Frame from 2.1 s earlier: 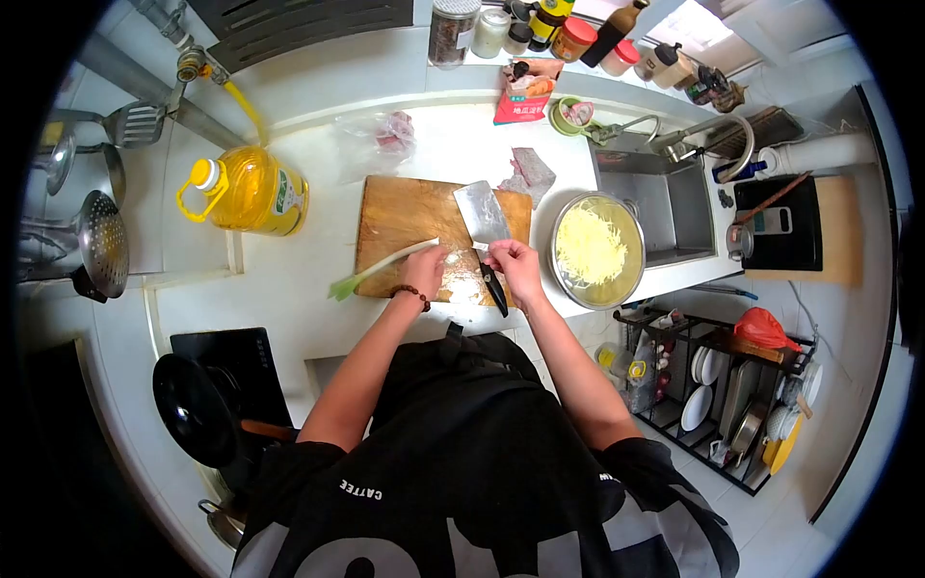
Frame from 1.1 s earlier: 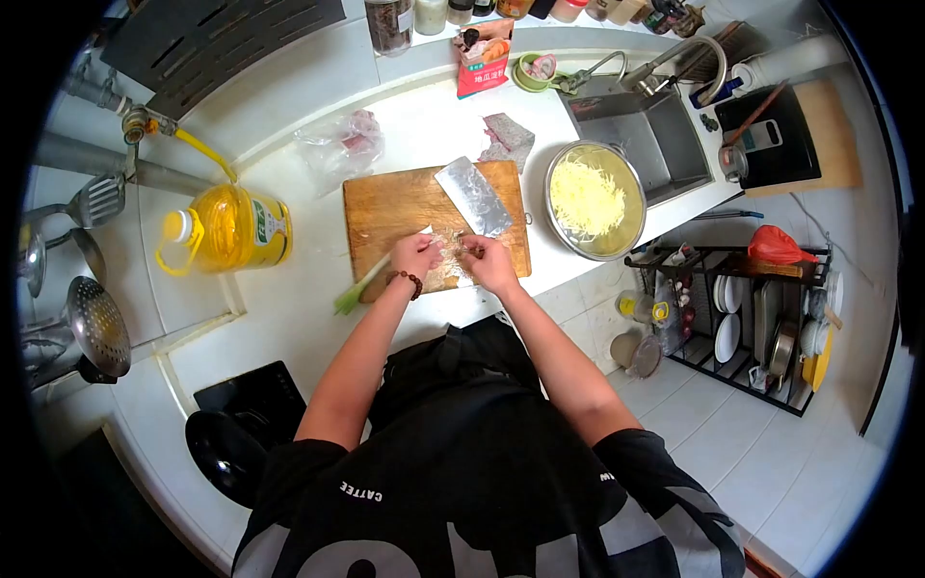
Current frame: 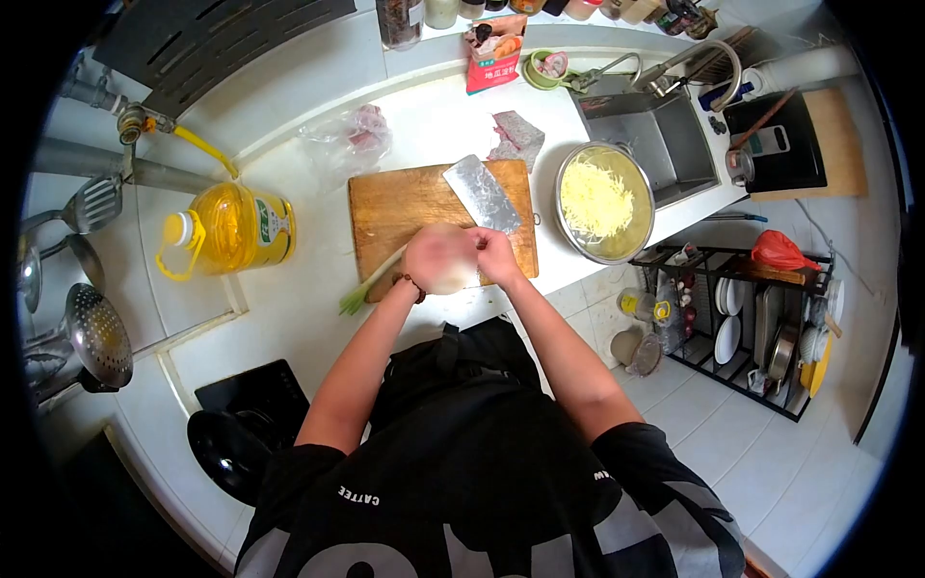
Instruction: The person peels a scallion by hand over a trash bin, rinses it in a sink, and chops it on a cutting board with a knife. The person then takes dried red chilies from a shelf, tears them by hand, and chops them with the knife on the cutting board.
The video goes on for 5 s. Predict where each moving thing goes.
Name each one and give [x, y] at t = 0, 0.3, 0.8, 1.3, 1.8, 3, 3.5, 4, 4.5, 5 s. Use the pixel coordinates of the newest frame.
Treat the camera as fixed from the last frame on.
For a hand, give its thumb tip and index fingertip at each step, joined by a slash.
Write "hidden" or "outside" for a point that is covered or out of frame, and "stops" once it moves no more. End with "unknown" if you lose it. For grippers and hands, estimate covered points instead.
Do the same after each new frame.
left hand: [453, 247]/[451, 236] [442, 243]/[441, 241] [449, 250]/[444, 244] [451, 253]/[448, 247] [451, 253]/[450, 246] [458, 250]/[449, 248] [457, 245]/[460, 245] [430, 241]/[430, 243] [432, 260]/[427, 260] [436, 250]/[438, 249]
right hand: [460, 248]/[459, 240] [472, 243]/[470, 234] [478, 246]/[473, 236] [480, 241]/[481, 235] [477, 243]/[480, 243] [481, 244]/[481, 246] [506, 220]/[479, 229] [475, 237]/[469, 217] [455, 253]/[454, 246] [457, 242]/[459, 239]

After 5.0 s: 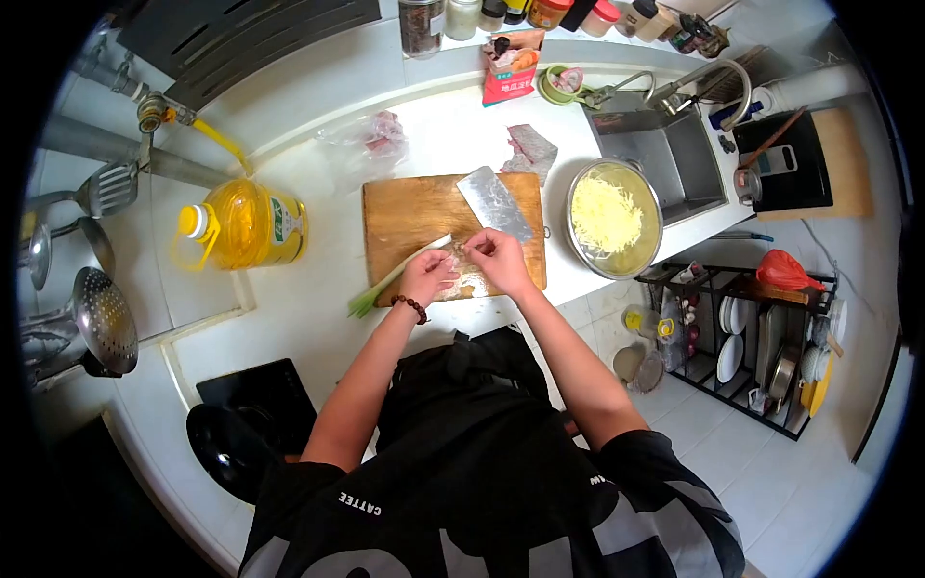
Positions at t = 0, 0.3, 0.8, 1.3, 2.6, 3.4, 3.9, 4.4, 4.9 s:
small white scallion pieces: [460, 250] [471, 251] [490, 253] [534, 259] [565, 272] [535, 251] [525, 260] [493, 254] [484, 256]
left hand: [447, 259]/[449, 258] [468, 263]/[468, 256] [479, 266]/[478, 258] [500, 263]/[499, 260] [543, 274]/[542, 265] [508, 257]/[513, 253] [471, 266]/[470, 263] [466, 261]/[465, 259] [465, 268]/[459, 244]
right hand: [469, 251]/[471, 249] [476, 260]/[478, 256] [498, 252]/[504, 248] [538, 260]/[545, 259] [567, 266]/[574, 264] [539, 247]/[548, 248] [529, 259]/[539, 260] [500, 259]/[504, 253] [516, 286]/[530, 269]

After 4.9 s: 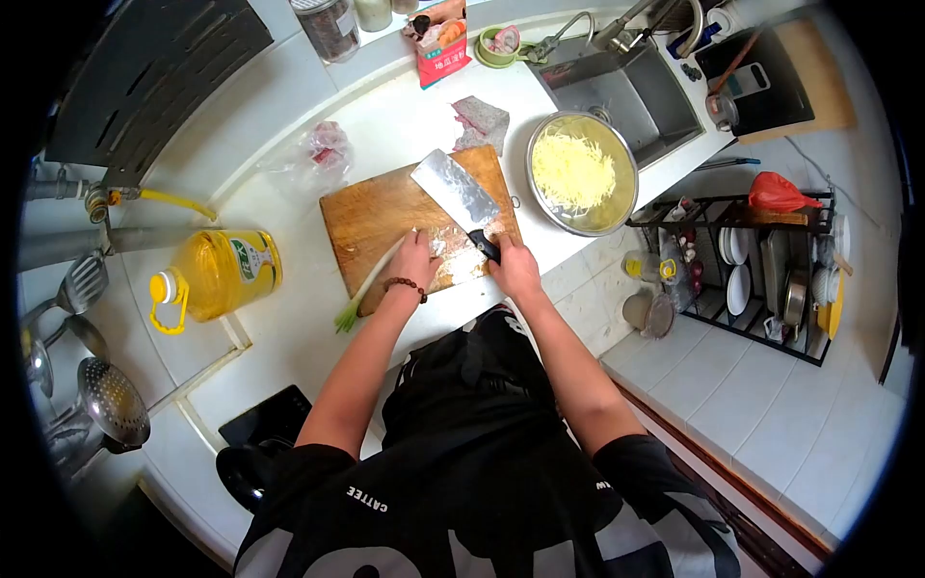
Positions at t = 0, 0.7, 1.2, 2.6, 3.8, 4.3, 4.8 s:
steel cleaver with black handle: [462, 201] [460, 201] [494, 224] [494, 215] [407, 234] [420, 252] [422, 258]
left hand: [436, 259]/[425, 236] [471, 250]/[470, 244] [431, 266]/[422, 237] [448, 246]/[449, 239] [418, 259]/[415, 252] stops
right hand: [492, 265]/[503, 245] [482, 257]/[492, 238] [505, 277]/[508, 276] [504, 286]/[502, 274] [432, 284]/[437, 269] [441, 298]/[443, 286] [441, 301]/[442, 284]

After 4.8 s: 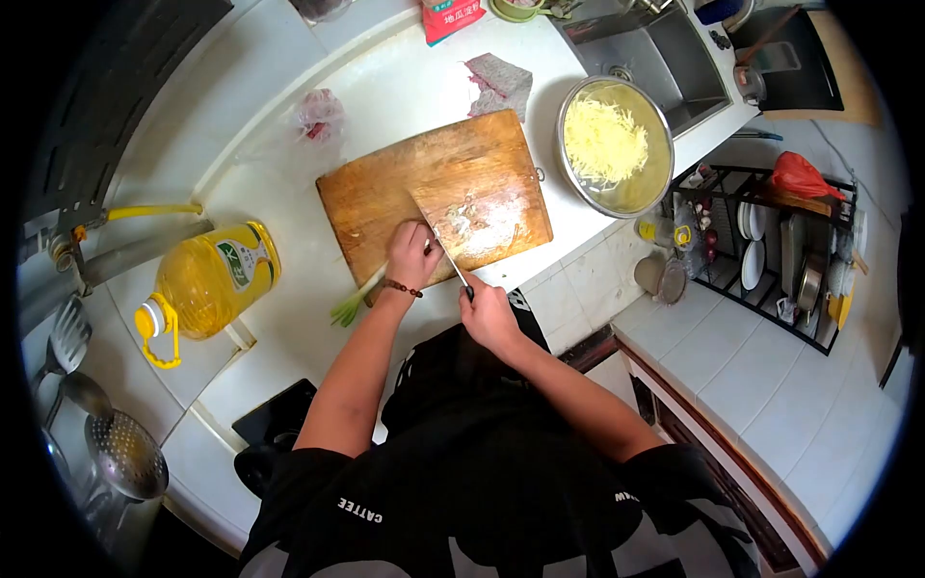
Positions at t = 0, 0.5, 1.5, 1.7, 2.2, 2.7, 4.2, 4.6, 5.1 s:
steel cleaver with black handle: [438, 243] [434, 238] [430, 226] [436, 219] [433, 226] [416, 204] [489, 175] [489, 186] [489, 186]
scallion stalk: [380, 275] [379, 274] [378, 274] [377, 276] [378, 276] [377, 276] [368, 279] [441, 311] hidden
left hand: [433, 239]/[429, 237] [431, 239]/[425, 239] [430, 242]/[424, 240] [429, 244]/[423, 242] [430, 242]/[424, 241] [427, 243]/[422, 242] [392, 248]/[382, 225] [572, 299]/[572, 282] [721, 328]/[721, 319]
right hand: [463, 294]/[463, 274] [457, 285]/[459, 275] [456, 269]/[455, 262] [461, 266]/[461, 263] [457, 275]/[459, 271] [439, 254]/[443, 251] [553, 251]/[554, 226] [656, 323]/[663, 307] [724, 341]/[729, 330]

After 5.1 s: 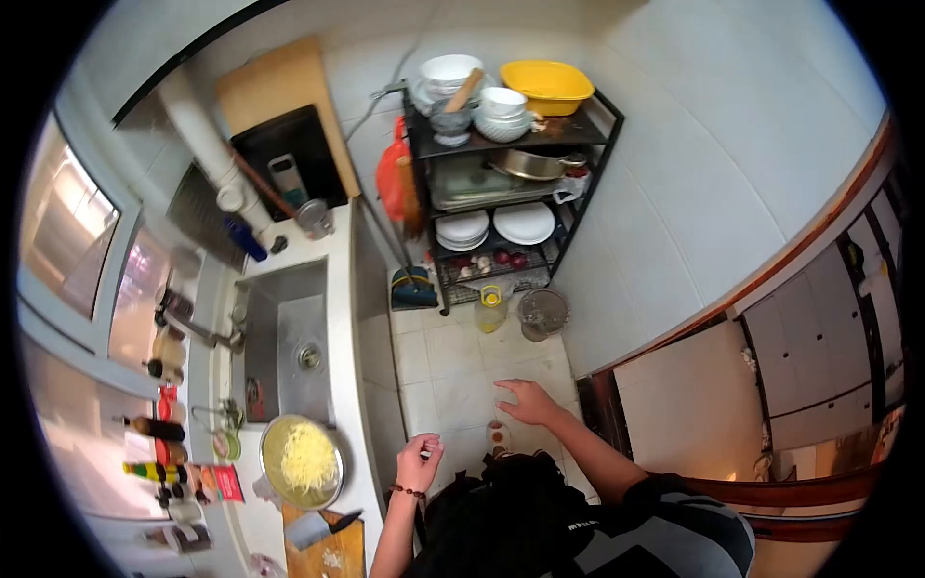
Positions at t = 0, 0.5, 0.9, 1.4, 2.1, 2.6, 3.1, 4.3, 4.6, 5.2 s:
dried red chili: hidden hidden hidden hidden [576, 193] [558, 191] [552, 198] [565, 192] [553, 197] [570, 206]
left hand: [441, 446]/[436, 438] [495, 338]/[492, 332] [539, 247]/[536, 244] [571, 205]/[567, 205] [570, 190]/[570, 193] [552, 188]/[552, 191] [548, 195]/[548, 198] [567, 192]/[567, 194] [555, 198]/[556, 201] [572, 206]/[572, 209]
right hand: [499, 403]/[497, 383] [558, 314]/[559, 315] [599, 206]/[598, 207] [579, 175]/[585, 175] [587, 198]/[587, 198] [584, 178]/[585, 177] [575, 171]/[581, 172] [579, 194]/[579, 194] [563, 195]/[560, 188] [582, 206]/[582, 202]

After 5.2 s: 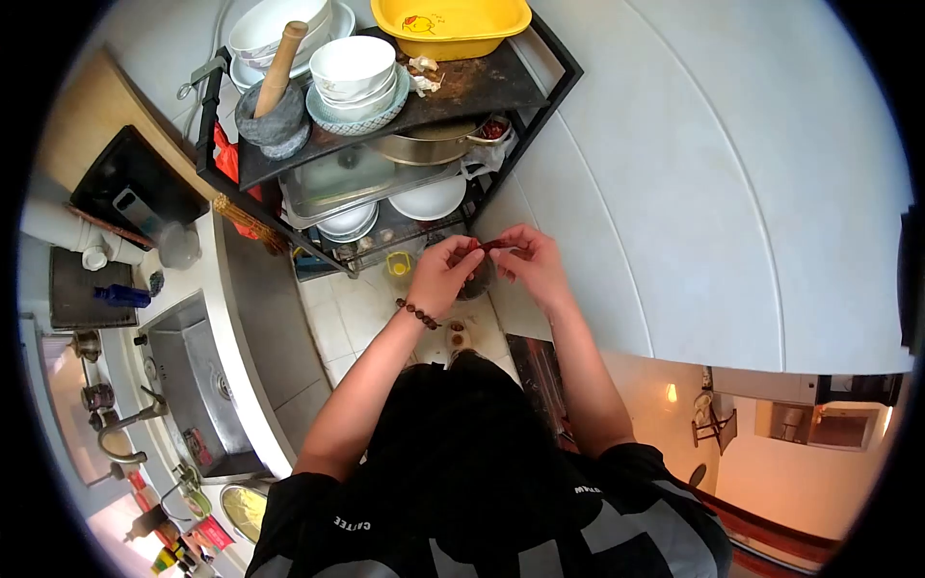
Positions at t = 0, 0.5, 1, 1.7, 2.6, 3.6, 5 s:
dried red chili: [476, 249] [503, 236] [510, 223] [513, 226] [339, 517] outside hidden
dried red chili: [497, 246] [528, 235] [520, 224] [526, 226] [329, 459] outside [506, 193]
left hand: [477, 253]/[479, 251] [512, 244]/[512, 236] [517, 231]/[515, 224] [520, 234]/[518, 219] [338, 517]/[334, 511] outside [448, 234]/[449, 219]
right hand: [495, 254]/[496, 241] [523, 242]/[517, 234] [527, 224]/[519, 228] [538, 225]/[527, 219] [329, 457]/[327, 451] outside [508, 201]/[507, 201]

